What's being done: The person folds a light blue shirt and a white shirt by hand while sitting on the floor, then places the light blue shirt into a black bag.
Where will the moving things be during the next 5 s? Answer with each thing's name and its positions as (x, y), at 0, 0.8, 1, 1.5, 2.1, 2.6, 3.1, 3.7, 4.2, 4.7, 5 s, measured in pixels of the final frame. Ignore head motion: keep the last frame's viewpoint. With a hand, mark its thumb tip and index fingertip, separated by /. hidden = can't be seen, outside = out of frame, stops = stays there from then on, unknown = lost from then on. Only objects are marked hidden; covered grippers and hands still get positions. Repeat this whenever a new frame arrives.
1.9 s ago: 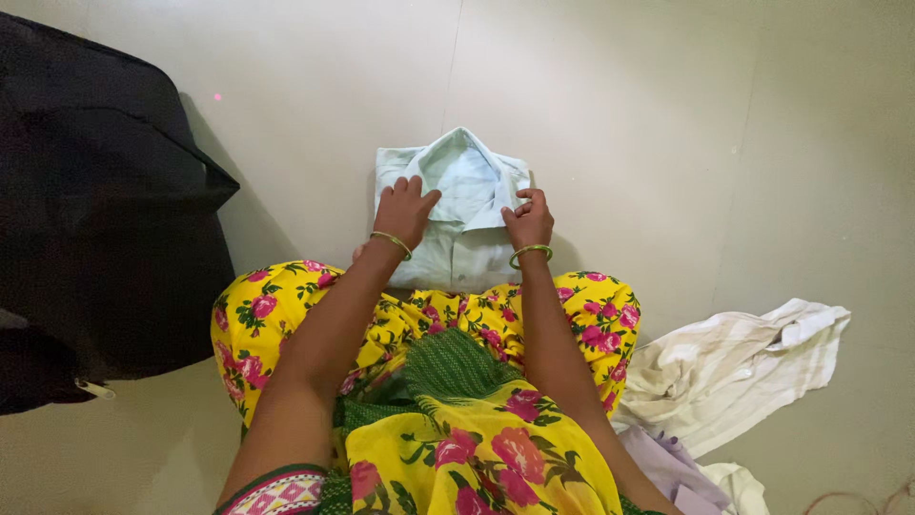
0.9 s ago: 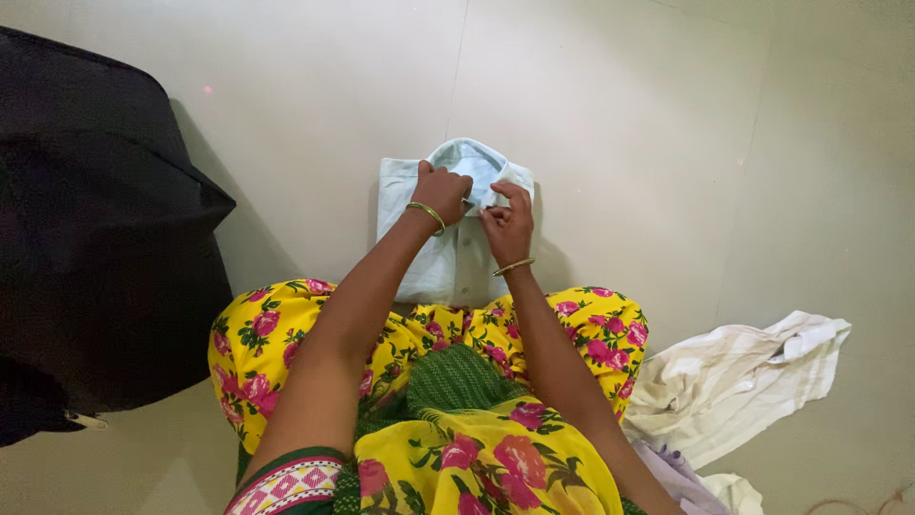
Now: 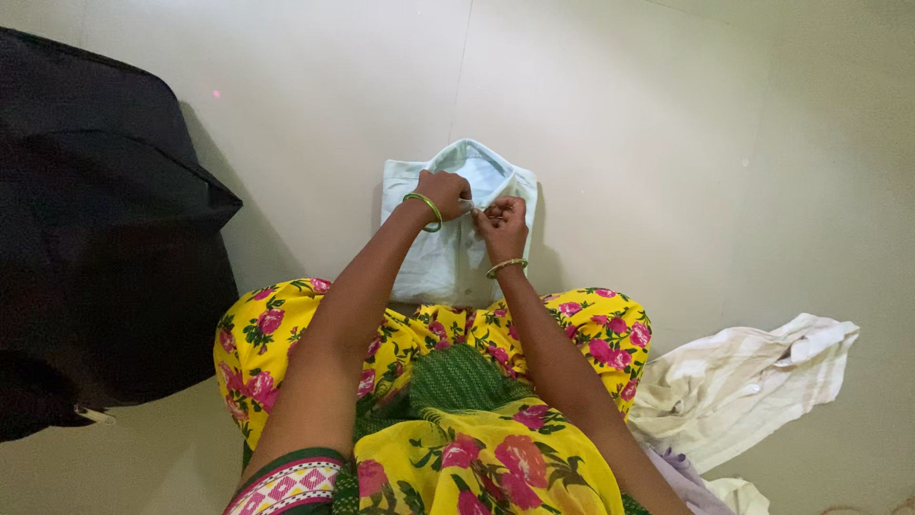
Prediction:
left hand: (463, 210)/(462, 204) (468, 199)/(469, 186) (468, 200)/(468, 185) (473, 204)/(469, 188) (477, 205)/(470, 191) (478, 205)/(471, 192) (478, 208)/(473, 199) (478, 209)/(477, 204) (480, 217)/(479, 203) (479, 211)/(474, 187) (480, 207)/(473, 181)

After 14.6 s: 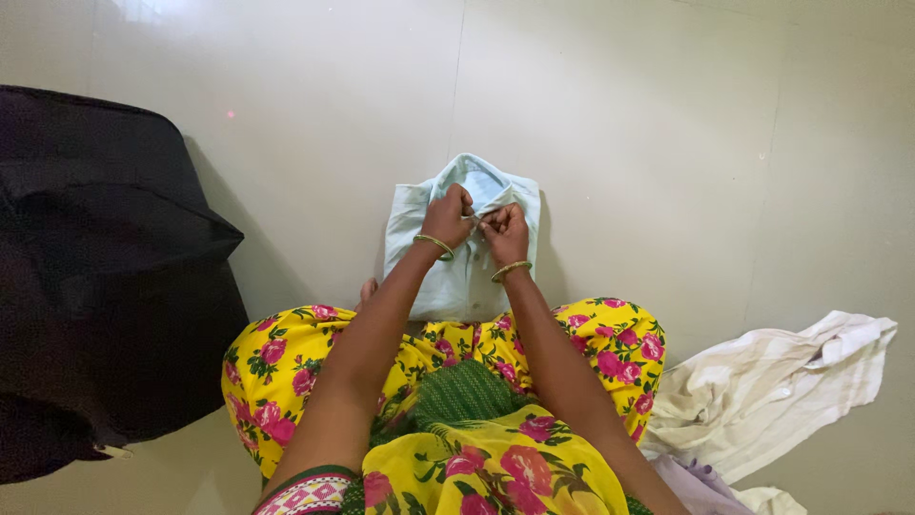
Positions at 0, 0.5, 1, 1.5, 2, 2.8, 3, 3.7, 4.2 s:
left hand: (470, 219)/(464, 200) (476, 218)/(468, 196) (474, 215)/(466, 199) (473, 215)/(466, 199) (473, 210)/(468, 184) (470, 214)/(466, 196) (471, 210)/(465, 191) (450, 204)/(448, 189) (440, 165)/(428, 163)
right hand: (480, 224)/(499, 219) (483, 223)/(499, 217) (484, 222)/(502, 214) (482, 220)/(499, 214) (484, 220)/(499, 216) (476, 220)/(492, 218) (478, 220)/(495, 214) (479, 213)/(481, 205) (454, 202)/(462, 189)

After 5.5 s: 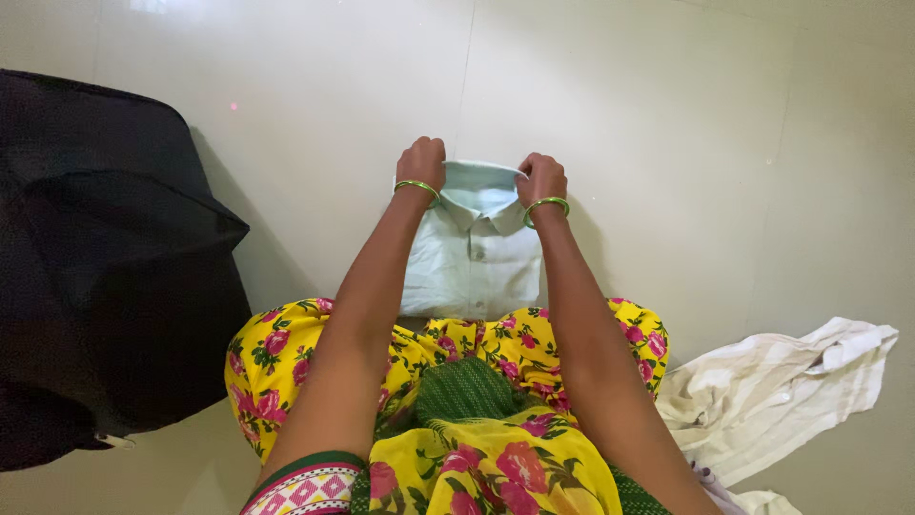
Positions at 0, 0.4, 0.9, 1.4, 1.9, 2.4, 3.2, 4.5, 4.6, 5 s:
light blue shirt: (473, 243) (471, 251) (465, 260) (457, 268) (453, 269) (458, 267) (466, 235) (179, 298) (102, 312) (65, 211)
left hand: (431, 160)/(434, 157) (398, 183)/(385, 171) (445, 291)/(440, 269) (423, 294)/(416, 277) (421, 290)/(379, 267) (422, 275)/(381, 259) (442, 244)/(425, 215) (118, 261)/(65, 222) outside (38, 231)/outside
right hand: (517, 178)/(522, 174) (551, 210)/(559, 204) (490, 276)/(487, 252) (514, 277)/(510, 267) (516, 280)/(535, 264) (499, 275)/(536, 255) (488, 245)/(503, 218) (210, 295)/(204, 181) (131, 299)/(119, 175) (124, 218)/(137, 162)

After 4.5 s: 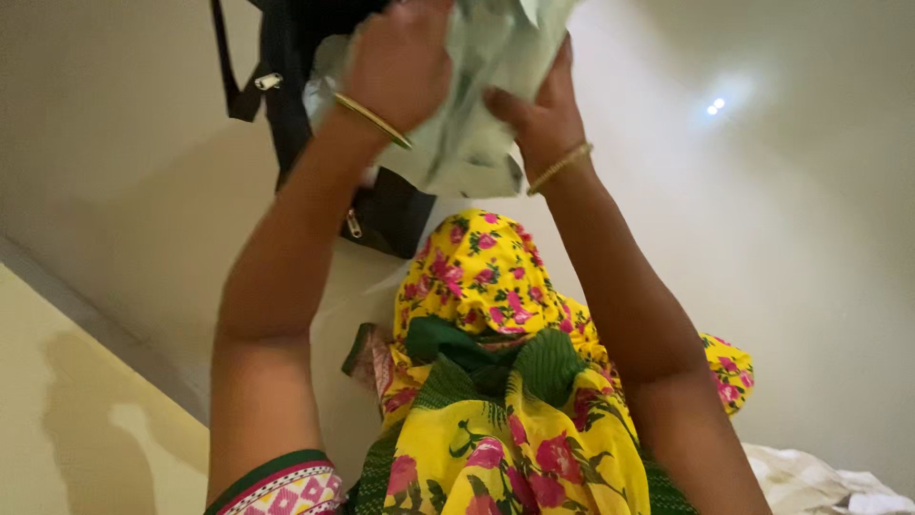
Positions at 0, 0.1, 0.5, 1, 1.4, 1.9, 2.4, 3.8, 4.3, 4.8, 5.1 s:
light blue shirt: (475, 83) (419, 74) (360, 44) (376, 80) (370, 80) (385, 83) (386, 86) (434, 110) hidden hidden hidden
left hand: (435, 54)/(436, 5) (377, 18)/(367, 10) (337, 49)/outside (318, 59)/(299, 16) (314, 41)/(309, 13) (367, 72)/(338, 40) (368, 82)/(340, 50) (429, 151)/(417, 131) (523, 220)/(520, 207) (732, 365)/(744, 347) outside
right hand: (489, 95)/(540, 10) (443, 72)/outside (379, 73)/(405, 41) (408, 103)/(423, 96) (415, 115)/(424, 63) (403, 139)/(415, 83) (403, 128)/(406, 81) (603, 299)/(604, 292) (590, 341)/(592, 335) (750, 379)/(762, 372) (775, 445)/(817, 468)

